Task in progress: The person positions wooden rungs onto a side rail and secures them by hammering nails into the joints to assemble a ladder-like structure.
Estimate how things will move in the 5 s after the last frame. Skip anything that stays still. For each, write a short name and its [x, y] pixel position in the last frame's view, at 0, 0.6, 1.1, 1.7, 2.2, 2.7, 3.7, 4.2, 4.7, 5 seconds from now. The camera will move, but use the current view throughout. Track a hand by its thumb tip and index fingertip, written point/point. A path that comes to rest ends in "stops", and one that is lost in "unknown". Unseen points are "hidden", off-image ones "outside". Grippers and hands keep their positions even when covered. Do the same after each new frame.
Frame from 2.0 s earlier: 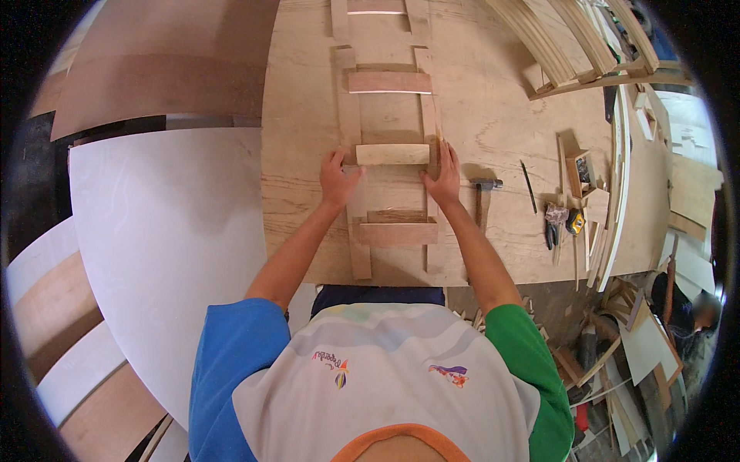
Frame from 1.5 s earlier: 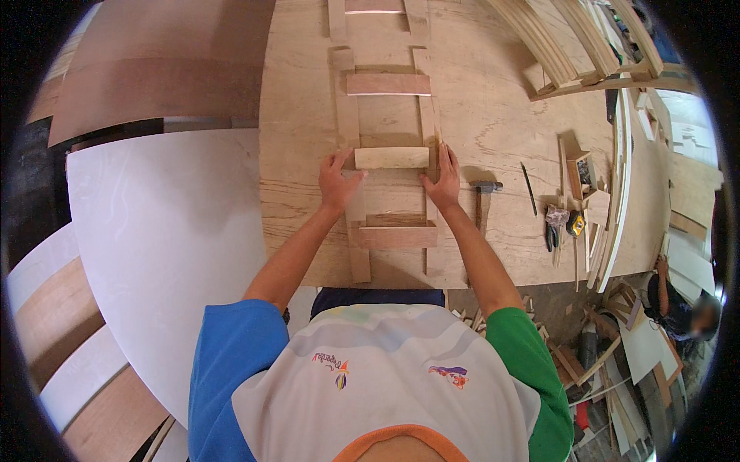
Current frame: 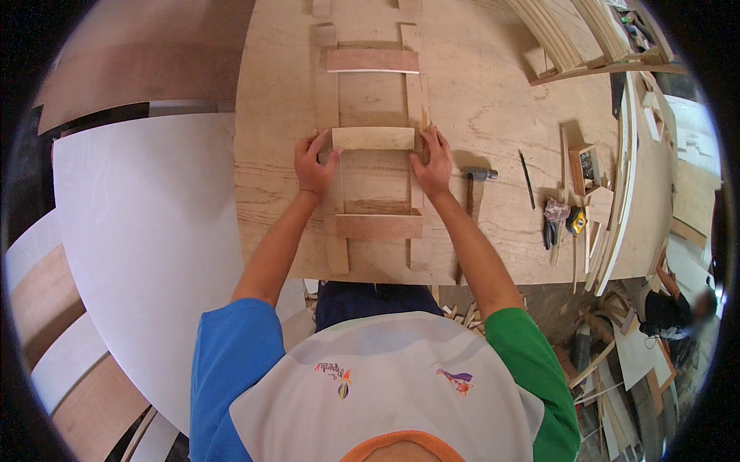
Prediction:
right hand: [415, 155]/[430, 127] [411, 152]/[420, 134] stops

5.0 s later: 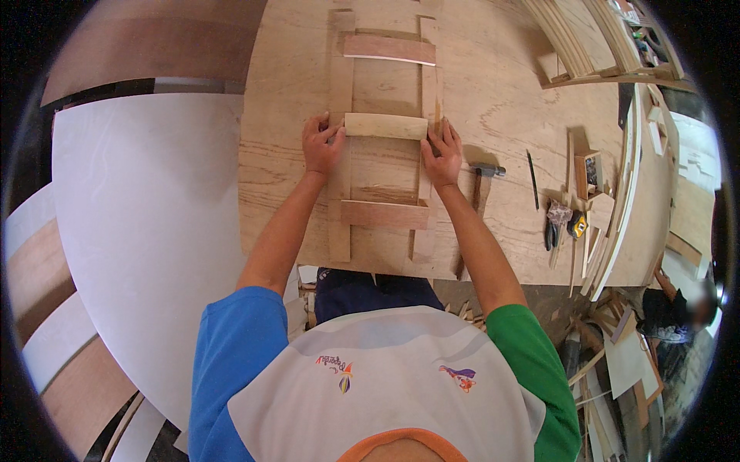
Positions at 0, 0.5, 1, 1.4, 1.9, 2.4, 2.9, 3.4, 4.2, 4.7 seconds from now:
left hand: [342, 131]/[339, 124] [342, 132]/[341, 123] [342, 131]/[337, 126] [343, 131]/[338, 126] [342, 130]/[339, 123] [341, 130]/[340, 120] [342, 129]/[347, 118] [346, 132]/[348, 116] [355, 143]/[349, 121] [446, 250]/[447, 244]
right hand: [422, 141]/[428, 128] [422, 142]/[429, 130] [422, 142]/[428, 129] [422, 142]/[428, 129] [422, 142]/[427, 128] [421, 142]/[429, 126] [421, 140]/[427, 123] [420, 140]/[426, 119] [436, 163]/[448, 141] [458, 247]/[459, 244]

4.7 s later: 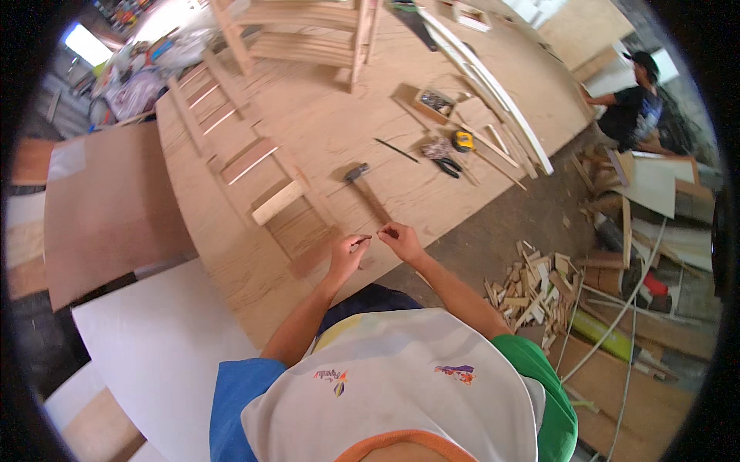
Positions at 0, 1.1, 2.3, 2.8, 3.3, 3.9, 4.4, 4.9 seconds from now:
small metal nail: hidden hidden hidden [443, 102] [434, 136] [356, 236] [326, 196] hidden
left hand: [368, 241]/[369, 238] [440, 130]/[433, 125] [433, 120]/[427, 113] [443, 100]/[439, 96] [433, 138]/[429, 132] [335, 262]/[329, 256] [279, 244]/[271, 239] [272, 211]/[271, 200]
right hand: [380, 234]/[382, 232] [449, 118]/[449, 116] [429, 118]/[425, 116] [449, 100]/[444, 100] [439, 133]/[433, 132] [360, 235]/[357, 234] [329, 194]/[330, 193] [318, 180]/[319, 179]

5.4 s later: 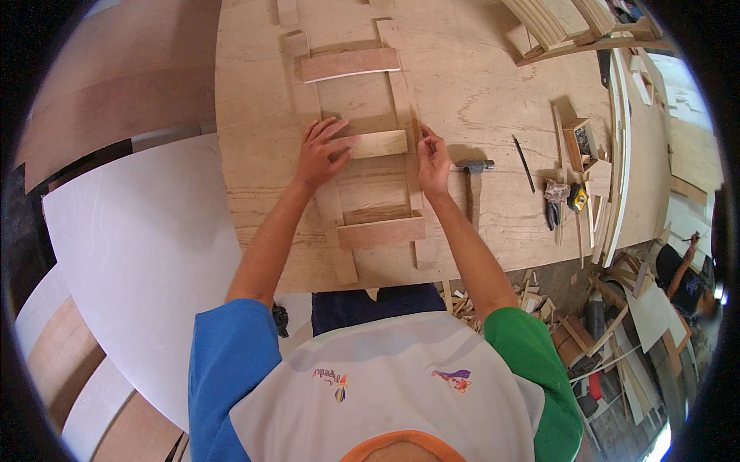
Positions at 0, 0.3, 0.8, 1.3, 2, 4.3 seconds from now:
left hand: [348, 149]/[356, 138] [347, 150]/[356, 139] [347, 151]/[357, 136] [348, 151]/[358, 134] [347, 151]/[359, 144] [384, 143]/[393, 129]
right hand: [421, 142]/[423, 135] [420, 144]/[420, 142] [418, 146]/[418, 143] [416, 147]/[417, 146] [412, 148]/[415, 147] [409, 133]/[413, 131]

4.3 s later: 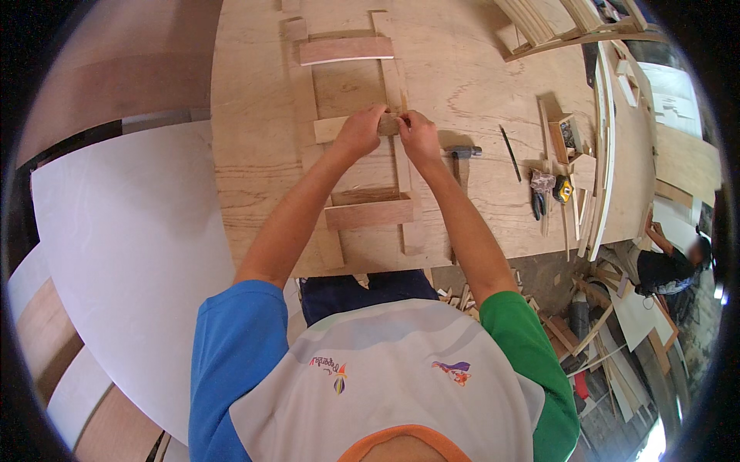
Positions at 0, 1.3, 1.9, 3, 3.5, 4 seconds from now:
left hand: [374, 128]/[383, 115] [385, 121]/[388, 113] [385, 127]/[387, 114] [384, 123]/[386, 114] [394, 120]/[387, 116] [394, 115]/[387, 115]

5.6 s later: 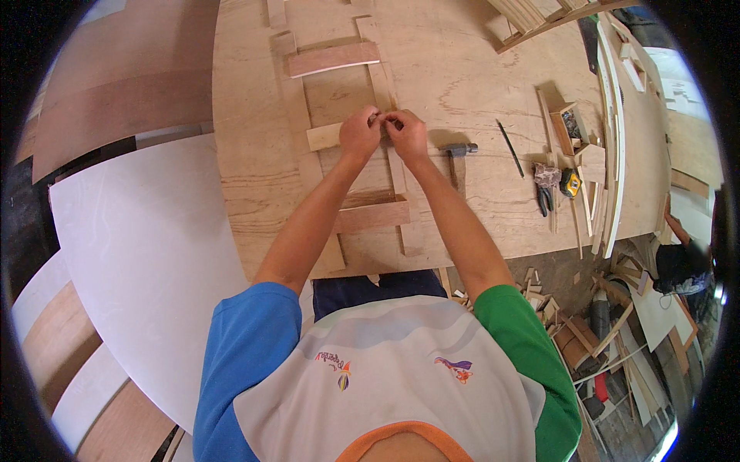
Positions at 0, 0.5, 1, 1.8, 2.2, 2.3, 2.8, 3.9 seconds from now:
right hand: [387, 123]/[388, 117] [388, 122]/[388, 116] [389, 124]/[389, 119] [386, 119]/[390, 121] [385, 116]/[388, 121] [385, 116]/[388, 122] [385, 118]/[390, 123] [444, 173]/[444, 169]

